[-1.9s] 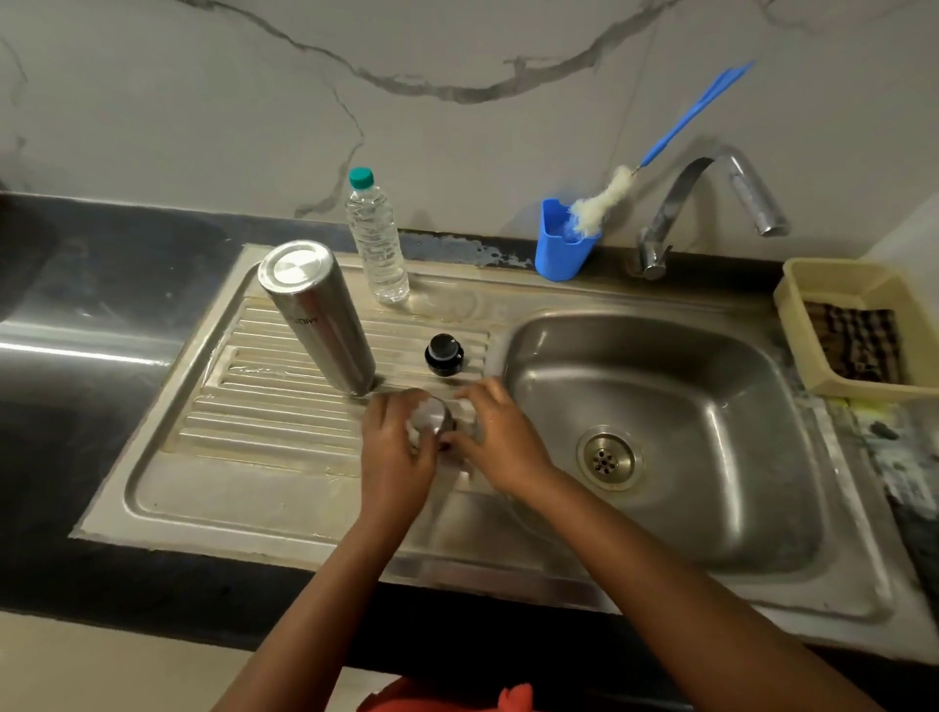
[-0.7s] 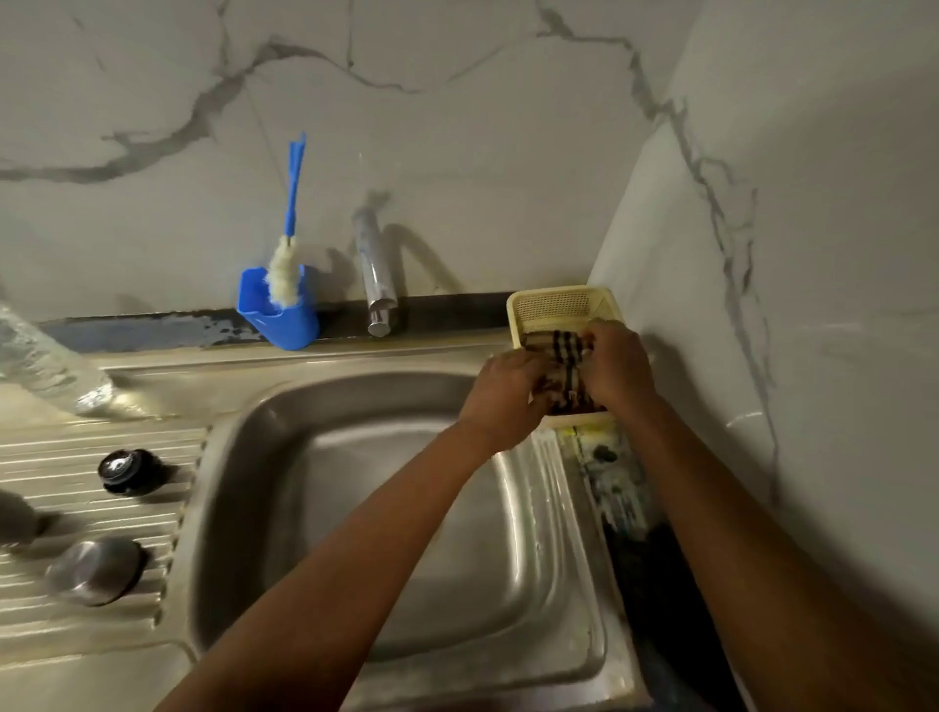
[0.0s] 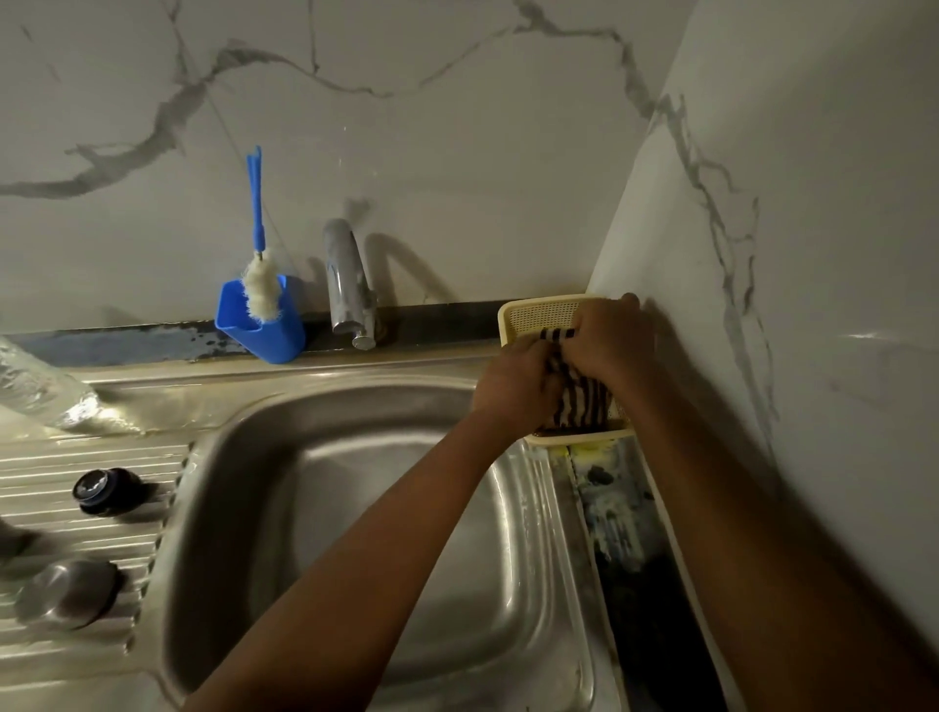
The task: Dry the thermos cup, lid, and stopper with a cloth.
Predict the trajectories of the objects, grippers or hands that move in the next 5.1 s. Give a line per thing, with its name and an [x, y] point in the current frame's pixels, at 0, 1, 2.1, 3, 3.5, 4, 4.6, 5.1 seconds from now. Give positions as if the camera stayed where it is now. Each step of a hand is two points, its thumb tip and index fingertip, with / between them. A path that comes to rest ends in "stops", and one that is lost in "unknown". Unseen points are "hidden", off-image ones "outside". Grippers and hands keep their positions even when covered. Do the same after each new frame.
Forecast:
steel thermos flask: [7, 540] [7, 540] [7, 540] [113, 510] [277, 534] [330, 526] [306, 581] [279, 506]
checkered cloth: [575, 385] [143, 570] outside outside outside [150, 531] outside [113, 676]
left hand: [558, 374]/[556, 352] [263, 475]/[277, 466] outside [104, 557]/[54, 452] [248, 533]/[259, 464] [318, 552]/[276, 460] [315, 625]/[256, 441] [299, 565]/[248, 450]
right hand: [565, 327]/[580, 327] [273, 512]/[296, 454] [194, 553]/[178, 551] [278, 481]/[274, 474] [299, 494]/[294, 435] [288, 446]/[323, 414] [246, 540]/[283, 453] [275, 500]/[347, 452]

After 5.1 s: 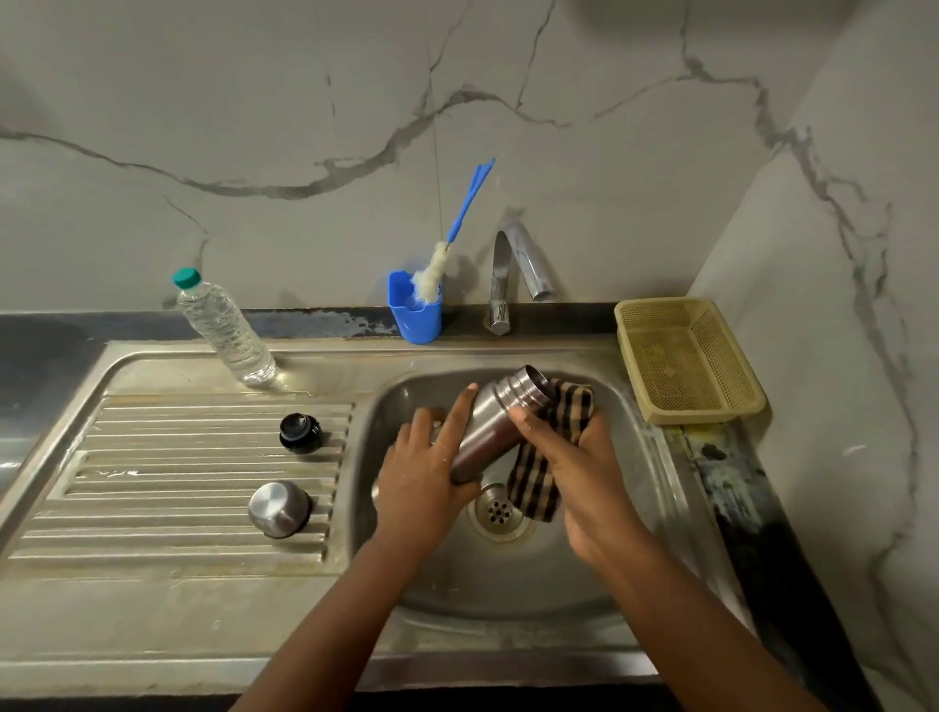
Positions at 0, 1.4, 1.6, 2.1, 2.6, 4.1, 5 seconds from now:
steel thermos flask: [467, 440] [471, 477] [449, 449] [460, 451] [444, 427] [468, 425] [425, 413]
checkered cloth: [552, 445] [505, 401] [476, 471] [471, 404] [510, 472] [511, 470] [461, 468]
left hand: [484, 488]/[466, 385] [478, 440]/[476, 412] [439, 410]/[468, 423] [441, 411]/[478, 421] [424, 396]/[467, 409] [430, 379]/[459, 403] [414, 391]/[443, 410]
right hand: [518, 410]/[548, 389] [521, 397]/[515, 354] [499, 500]/[471, 456] [498, 438]/[466, 393] [466, 501]/[491, 431] [525, 442]/[498, 426] [466, 484]/[464, 434]

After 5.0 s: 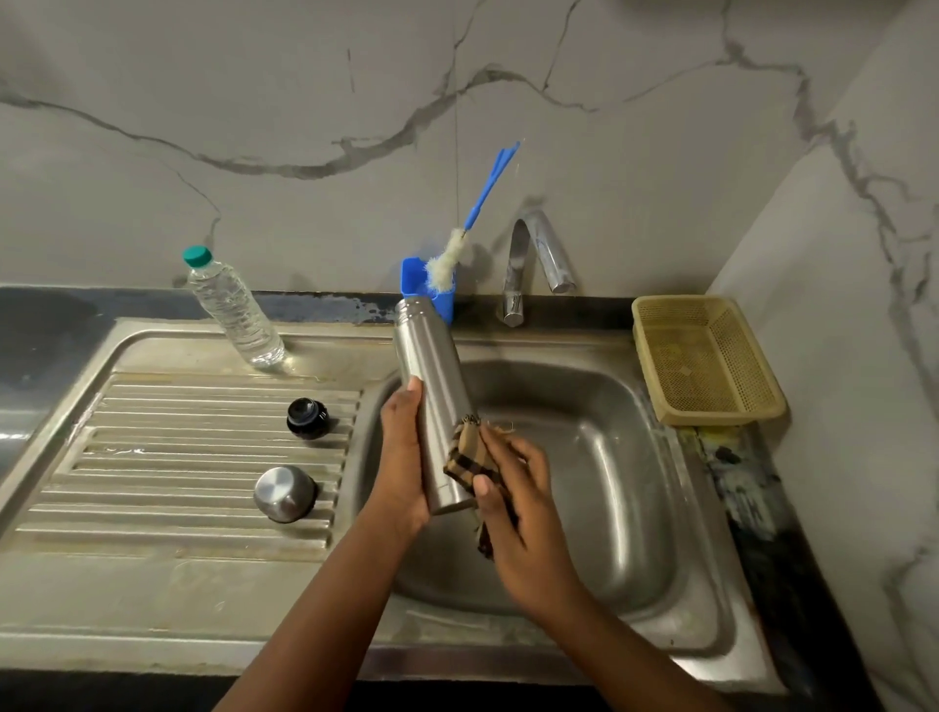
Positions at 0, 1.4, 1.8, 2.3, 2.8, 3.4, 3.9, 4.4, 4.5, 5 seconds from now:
steel thermos flask: [436, 404] [476, 436] [495, 419] [500, 469] [517, 478] [527, 501] [471, 420] [491, 420] [483, 420] [480, 483]
checkered cloth: [472, 462] [517, 468] [534, 404] [519, 404] [544, 380] [532, 395] [548, 459] [555, 483] [559, 468] [478, 395]
left hand: [426, 381]/[453, 401] [472, 406]/[465, 401] [525, 456]/[493, 387] [516, 501]/[501, 428] [512, 519]/[530, 463] [521, 535]/[536, 475] [495, 442]/[446, 400] [515, 456]/[478, 404] [511, 444]/[468, 388] [485, 418]/[501, 404]
right hand: [477, 479]/[476, 428] [521, 399]/[479, 438] [534, 369]/[510, 371] [517, 398]/[508, 386] [540, 359]/[526, 369] [524, 391]/[517, 394] [583, 413]/[549, 404] [580, 432]/[547, 436] [573, 427]/[552, 426] [493, 411]/[487, 353]

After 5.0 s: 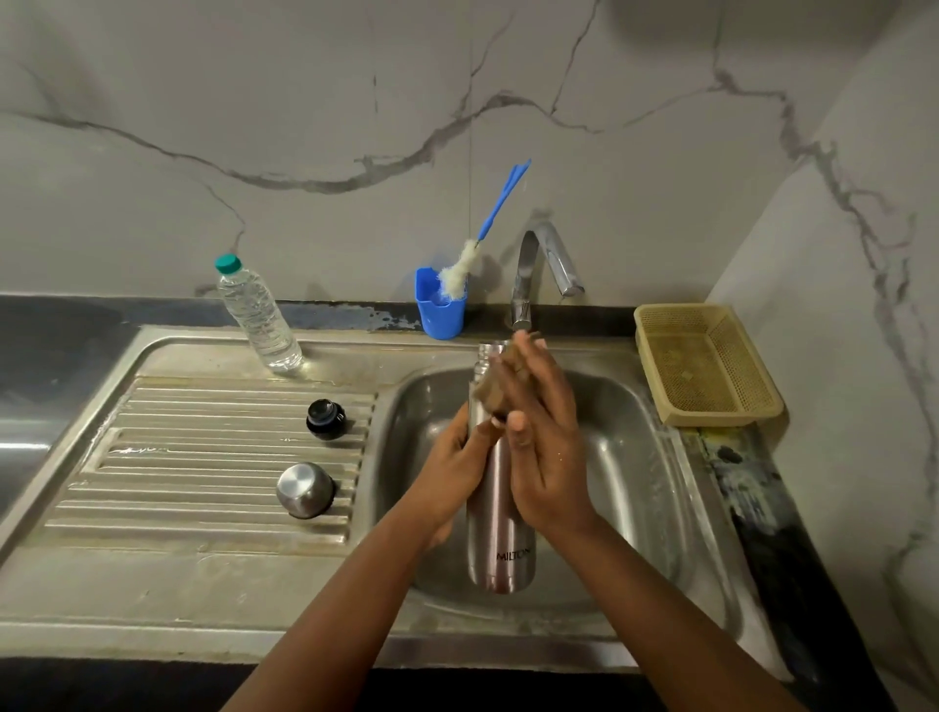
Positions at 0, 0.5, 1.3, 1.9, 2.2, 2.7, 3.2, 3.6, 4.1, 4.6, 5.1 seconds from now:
steel thermos flask: [499, 470] [502, 453] [485, 397] [534, 439] [558, 431] [550, 412] [505, 430] [499, 438] [492, 433] [459, 416] [496, 404]
checkered cloth: [499, 385] [548, 406] [524, 491] [571, 442] [593, 454] [563, 398] [558, 369] [451, 407] [442, 407] [522, 363] [534, 377]
left hand: [504, 408]/[516, 398] [504, 397]/[492, 381] [511, 384]/[475, 342] [562, 443]/[521, 395] [481, 412]/[491, 421] [493, 419]/[503, 436] [489, 445]/[470, 424] [476, 476]/[435, 417] [477, 485]/[442, 419] [436, 430]/[391, 411] [439, 416]/[441, 432]
right hand: [513, 399]/[506, 347] [568, 378]/[535, 369] [534, 418]/[500, 425] [519, 403]/[554, 361] [626, 381]/[597, 380] [537, 415]/[565, 375] [561, 369]/[552, 351] [458, 426]/[438, 403] [447, 408]/[438, 393] [527, 362]/[520, 358] [522, 393]/[544, 351]

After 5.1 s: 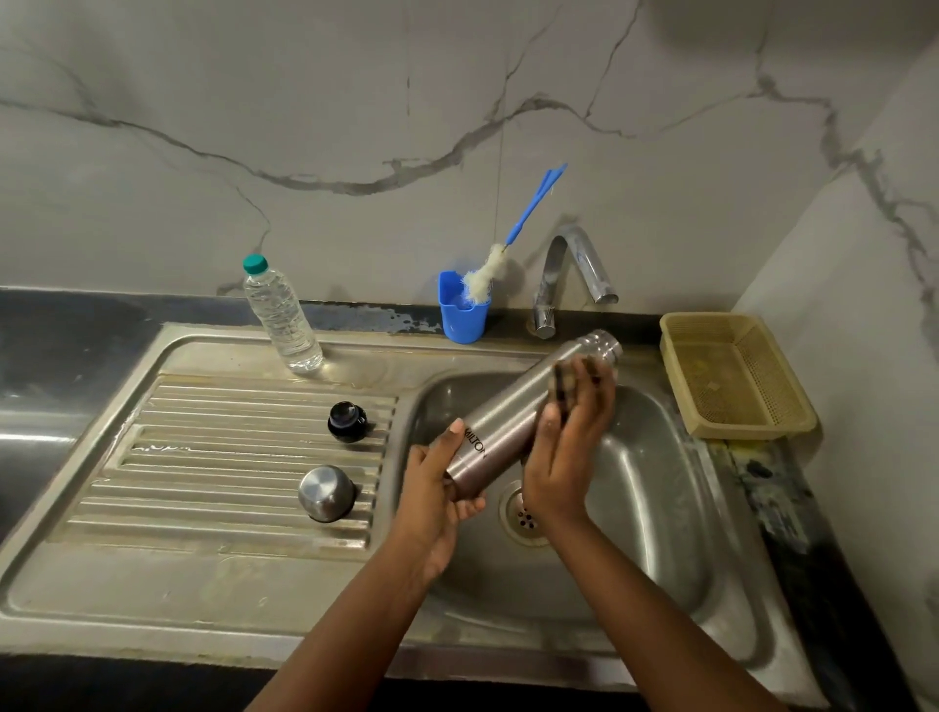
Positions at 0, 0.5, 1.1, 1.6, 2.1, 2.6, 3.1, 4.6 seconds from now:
steel thermos flask: [525, 413] [566, 416] [572, 424] [547, 459] [549, 462] [544, 449] [538, 440] [200, 401]
checkered cloth: [566, 386] [560, 477] [548, 486] [608, 476] [601, 474] [622, 448] [550, 496] [500, 459]
left hand: [469, 424]/[466, 439] [505, 430]/[508, 449] [525, 453]/[499, 453] [512, 504]/[472, 451] [518, 512]/[499, 457] [500, 469]/[473, 452] [501, 503]/[517, 493] [184, 383]/[142, 337]
right hand: [554, 402]/[577, 360] [594, 435]/[552, 425] [611, 422]/[538, 417] [620, 409]/[608, 414] [607, 403]/[606, 419] [630, 390]/[617, 392] [544, 424]/[513, 450] [484, 446]/[495, 433]

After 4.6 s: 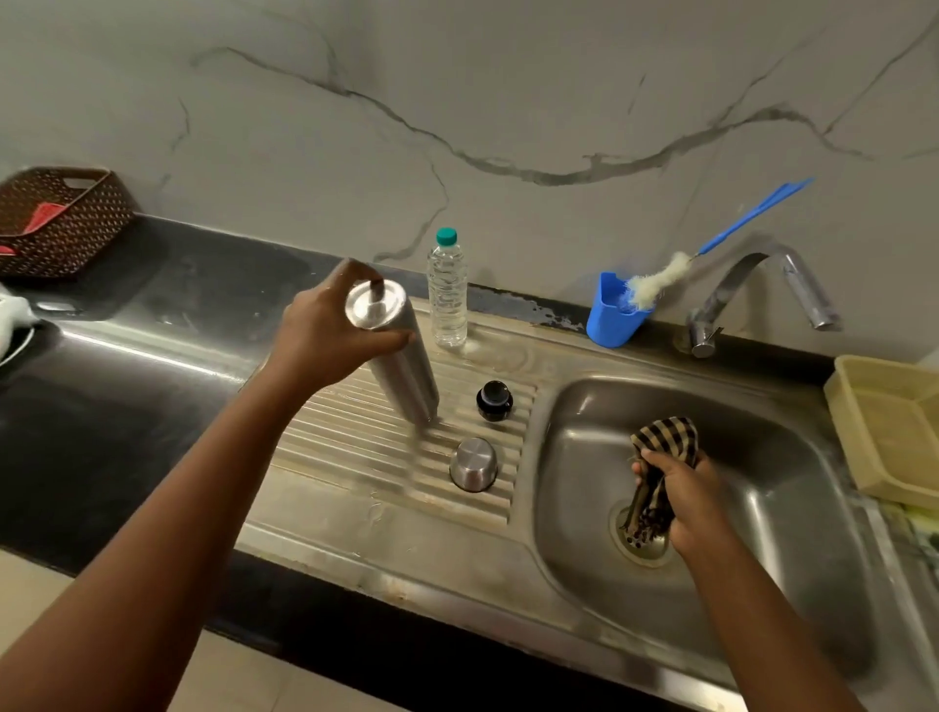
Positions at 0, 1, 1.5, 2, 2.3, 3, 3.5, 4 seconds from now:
checkered cloth: [660, 470] [666, 490] [686, 504] [718, 528] [739, 527] [746, 511] [710, 483] [750, 485]
black thermos stopper: [494, 399] [494, 399] [494, 399] [506, 402] [572, 412] [659, 507] [672, 477] [723, 463]
left hand: [411, 334]/[380, 286] [439, 347]/[400, 282] [539, 379]/[531, 322] [508, 421]/[506, 389] [574, 432]/[559, 395] [654, 535]/[654, 493] [704, 521]/[696, 466] [713, 487]/[707, 446]
right hand: [643, 453]/[658, 443] [653, 473]/[659, 464] [670, 480]/[678, 473] [701, 504]/[710, 494] [720, 499]/[726, 492] [757, 489]/[743, 474] [722, 510]/[703, 473] [763, 468]/[745, 440]

